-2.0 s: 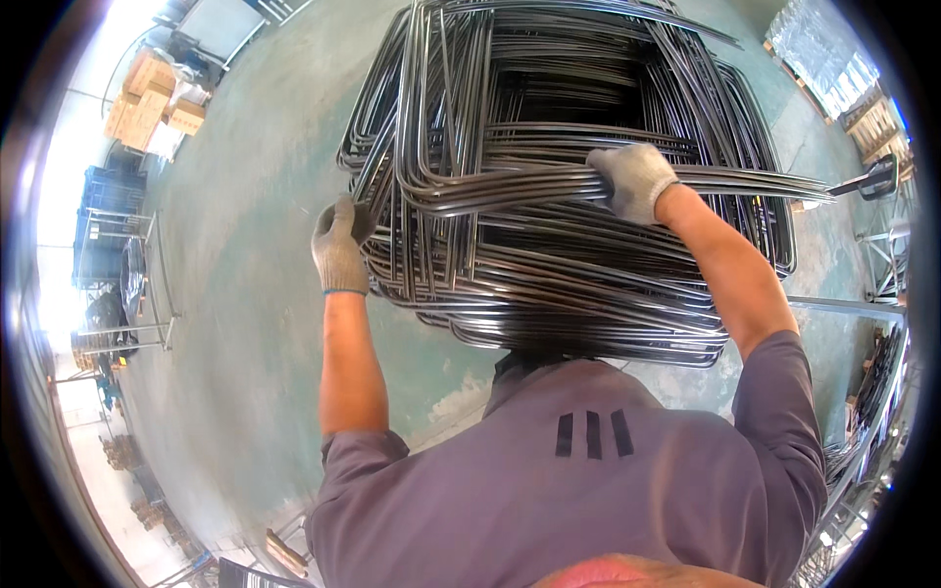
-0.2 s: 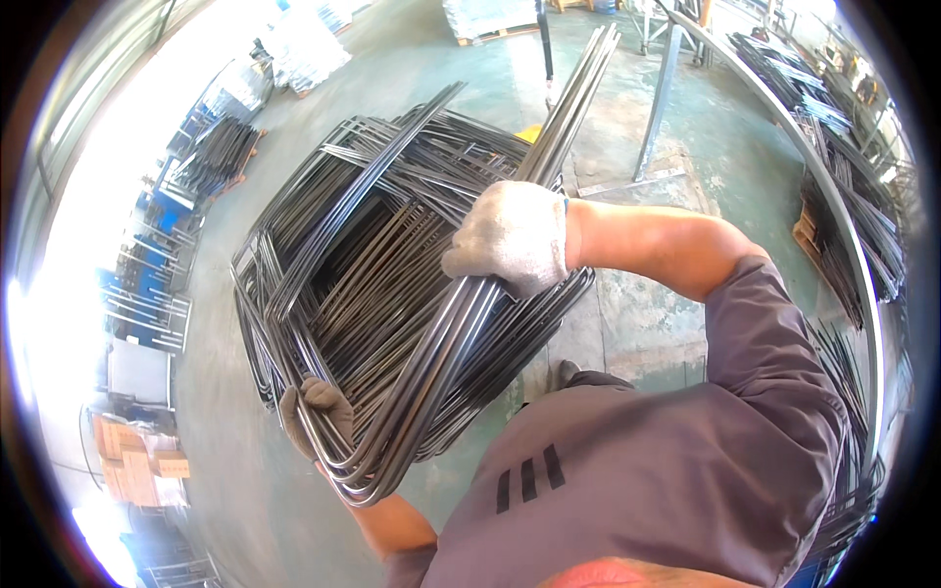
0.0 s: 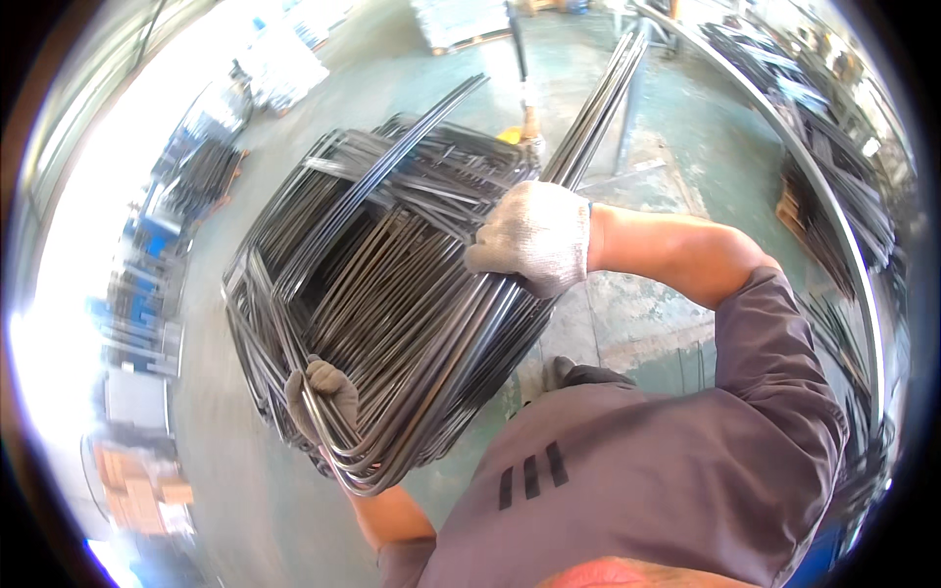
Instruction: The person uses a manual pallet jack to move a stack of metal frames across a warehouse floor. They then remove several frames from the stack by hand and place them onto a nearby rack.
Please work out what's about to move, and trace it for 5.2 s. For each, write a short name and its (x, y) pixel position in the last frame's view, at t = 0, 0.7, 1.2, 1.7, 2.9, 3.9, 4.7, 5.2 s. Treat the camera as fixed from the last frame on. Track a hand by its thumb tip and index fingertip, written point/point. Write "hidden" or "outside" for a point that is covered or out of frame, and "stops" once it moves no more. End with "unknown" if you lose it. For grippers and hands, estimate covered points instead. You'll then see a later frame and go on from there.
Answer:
bundle of bent metal tube frames: (448, 353) (802, 187) (824, 135) (840, 270) hidden hidden hidden hidden
bundle of bent metal tube frames: hidden hidden hidden hidden (246, 309) (246, 297) (236, 287) (239, 277)
left hand: (294, 372)/(303, 379) (744, 186)/(754, 177) (817, 135)/(819, 135) (825, 267)/(821, 271) (265, 342)/(250, 361) (265, 320)/(254, 330) (256, 312)/(246, 328) (269, 303)/(253, 317)
right hand: (517, 279)/(494, 262) (832, 129)/(828, 115) (854, 175)/(850, 158) (897, 245)/(892, 238) (376, 185)/(395, 145) (396, 183)/(406, 175) (388, 184)/(398, 175) (372, 189)/(395, 167)

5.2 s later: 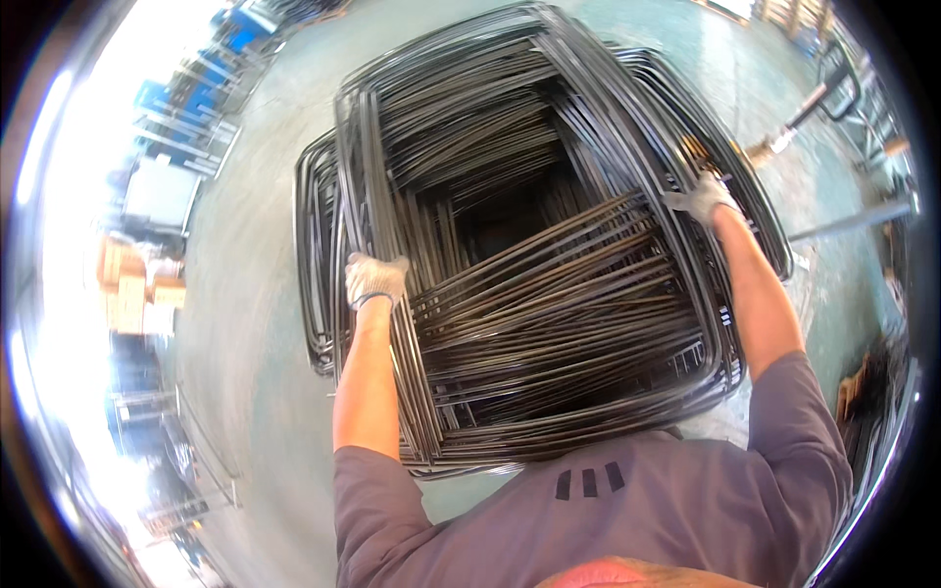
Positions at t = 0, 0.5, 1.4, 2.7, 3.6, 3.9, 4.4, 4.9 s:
bundle of bent metal tube frames: (365, 206) (385, 202) (393, 185) (365, 204) (349, 230) (352, 225) (358, 227) (344, 211)
left hand: (402, 261)/(360, 265) (411, 282)/(376, 283) (420, 263)/(384, 258) (400, 265)/(377, 263) (383, 282)/(372, 279) (374, 274)/(368, 274) (372, 276)/(381, 278) (366, 285)/(369, 280)
right hand: (667, 198)/(701, 184) (696, 212)/(720, 211) (698, 168)/(706, 161) (704, 156)/(713, 152) (675, 198)/(664, 202) (693, 196)/(684, 203) (697, 196)/(688, 201) (716, 215)/(711, 213)

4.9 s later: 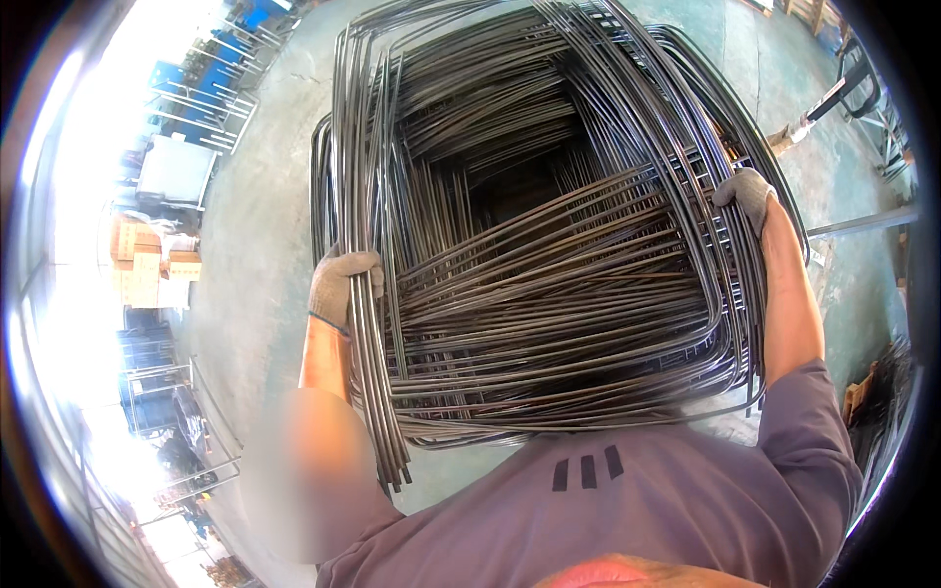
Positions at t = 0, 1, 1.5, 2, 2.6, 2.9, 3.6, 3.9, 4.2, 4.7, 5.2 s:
bundle of bent metal tube frames: (353, 184) (198, 427) hidden hidden hidden hidden hidden hidden hidden hidden hidden
left hand: (373, 255)/(377, 250) (282, 502)/(259, 434) outside outside outside outside unknown
right hand: (721, 199)/(715, 197) (808, 258)/(799, 246) unknown

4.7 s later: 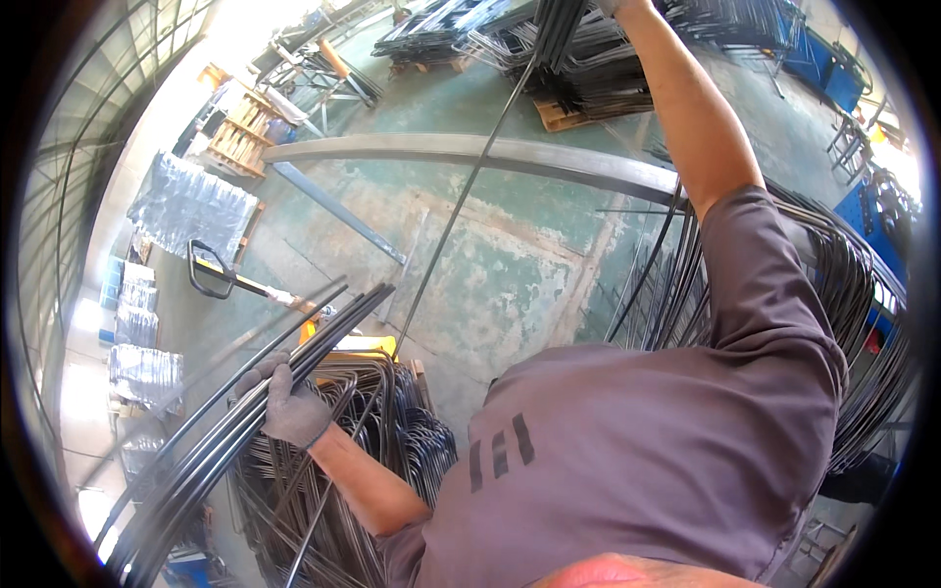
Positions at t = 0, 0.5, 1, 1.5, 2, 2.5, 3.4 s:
bundle of bent metal tube frames: (228, 434) (214, 487) (252, 503) (279, 477) (401, 306) (408, 331) (390, 366)
left hand: (282, 372)/(253, 369) (259, 411)/(239, 408) (322, 421)/(307, 417) (337, 416)/(329, 412) (338, 397)/(327, 390) (370, 400)/(368, 389) (257, 439)/(244, 434)
right hand: outside outside outside (475, 7)/outside (513, 76)/(560, 29) (528, 135)/(558, 79) (611, 124)/(596, 162)

